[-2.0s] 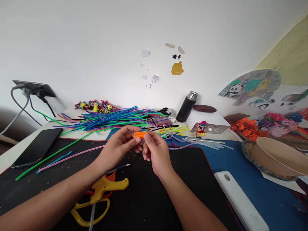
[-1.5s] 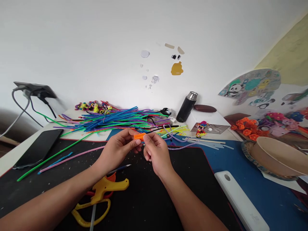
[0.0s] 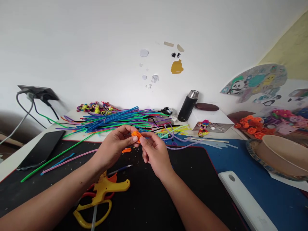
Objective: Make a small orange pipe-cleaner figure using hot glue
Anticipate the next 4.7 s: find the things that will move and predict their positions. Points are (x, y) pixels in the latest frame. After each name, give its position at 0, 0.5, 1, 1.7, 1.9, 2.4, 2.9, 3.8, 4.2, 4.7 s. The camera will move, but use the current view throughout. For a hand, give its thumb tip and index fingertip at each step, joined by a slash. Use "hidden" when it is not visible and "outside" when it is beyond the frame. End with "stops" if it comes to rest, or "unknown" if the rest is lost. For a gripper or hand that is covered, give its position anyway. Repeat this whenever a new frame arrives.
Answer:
right hand: (140, 136)/(139, 137) (140, 137)/(140, 139) (138, 138)/(141, 139) (138, 139)/(139, 139) (138, 140)/(139, 141) (140, 138)/(139, 144) (137, 139)/(137, 148) (137, 140)/(139, 144) (136, 141)/(136, 142) (135, 141)/(135, 143)

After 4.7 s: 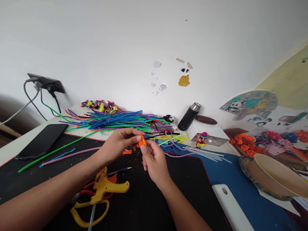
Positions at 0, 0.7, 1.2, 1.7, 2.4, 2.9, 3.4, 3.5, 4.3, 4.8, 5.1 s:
small orange pipe-cleaner figure: (142, 142) (143, 140) (142, 140) (143, 140) (128, 119) (56, 77) (102, 109) (109, 114) (138, 143) (136, 142) (132, 137)
left hand: (145, 137)/(144, 137) (145, 144)/(146, 136) (145, 143)/(147, 136) (143, 140)/(146, 136) (126, 116)/(127, 113) (54, 74)/(52, 72) unknown
right hand: (141, 144)/(139, 146) (140, 145)/(141, 149) (145, 142)/(143, 153) (146, 142)/(144, 154) (137, 148)/(136, 154) (138, 146)/(141, 153) (160, 134)/(158, 142) (160, 134)/(155, 142) (152, 137)/(146, 146) (151, 138)/(145, 145) (154, 136)/(147, 143)

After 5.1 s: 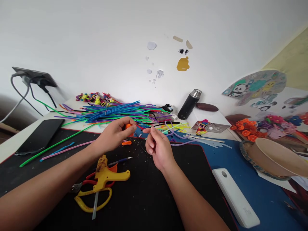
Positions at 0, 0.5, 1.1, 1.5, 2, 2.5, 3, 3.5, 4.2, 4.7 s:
small orange pipe-cleaner figure: (129, 127) (127, 130) (133, 133) (134, 132) (134, 132) (139, 130) (143, 127) (141, 129) stops
left hand: (138, 126)/(133, 131) (139, 129)/(132, 134) (141, 127)/(138, 130) (142, 129)/(138, 125) (144, 131)/(141, 128) (136, 117)/(134, 123) (137, 124)/(130, 128) (138, 129)/(137, 130) (140, 128)/(140, 128) (142, 130)/(142, 128)
right hand: (152, 125)/(145, 133) (152, 125)/(147, 134) (145, 129)/(141, 138) (142, 131)/(142, 135) (137, 134)/(139, 136) (143, 131)/(144, 134) (147, 128)/(148, 131) (145, 130)/(145, 132) (140, 133)/(143, 132) (142, 132)/(142, 134)

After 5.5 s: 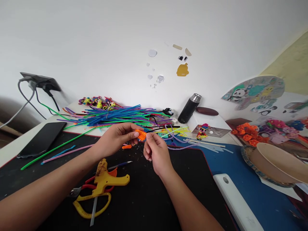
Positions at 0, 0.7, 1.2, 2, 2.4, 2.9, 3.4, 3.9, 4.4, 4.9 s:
small orange pipe-cleaner figure: (141, 135) (142, 134) (142, 134) (143, 135) (142, 134) (140, 134) (128, 119) (125, 115) (121, 113) (121, 112)
yellow hot glue gun: (107, 180) (107, 180) (107, 180) (107, 180) (107, 180) (107, 180) (107, 180) (106, 180) (114, 165) (150, 132)
left hand: (142, 134)/(142, 132) (142, 131)/(141, 132) (142, 131)/(140, 132) (142, 133)/(142, 133) (141, 131)/(142, 131) (141, 134)/(143, 132) (131, 120)/(129, 122) (126, 114)/(127, 118) (123, 112)/(124, 115) (123, 112)/(124, 114)
right hand: (147, 132)/(146, 141) (145, 133)/(146, 139) (146, 132)/(146, 140) (150, 130)/(148, 142) (151, 130)/(149, 143) (144, 133)/(144, 140) (123, 155)/(125, 151) (109, 194)/(112, 174) (115, 174)/(113, 166) (151, 132)/(150, 139)

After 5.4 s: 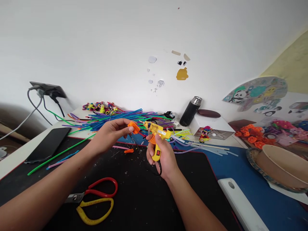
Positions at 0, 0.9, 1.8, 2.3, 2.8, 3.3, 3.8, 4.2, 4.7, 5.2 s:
small orange pipe-cleaner figure: (134, 127) (136, 139) (111, 134) (132, 129) stops
yellow hot glue gun: (158, 133) (158, 134) (155, 134) stops
left hand: (137, 129)/(135, 129) (137, 140)/(137, 140) (114, 136)/(115, 135) (134, 128)/(134, 129) stops
right hand: (158, 133)/(147, 139) (156, 132)/(149, 140) (156, 132)/(148, 140) (152, 135)/(143, 143) (150, 136)/(142, 149) (150, 137)/(143, 153) (150, 137)/(144, 154) (150, 136)/(145, 154) stops

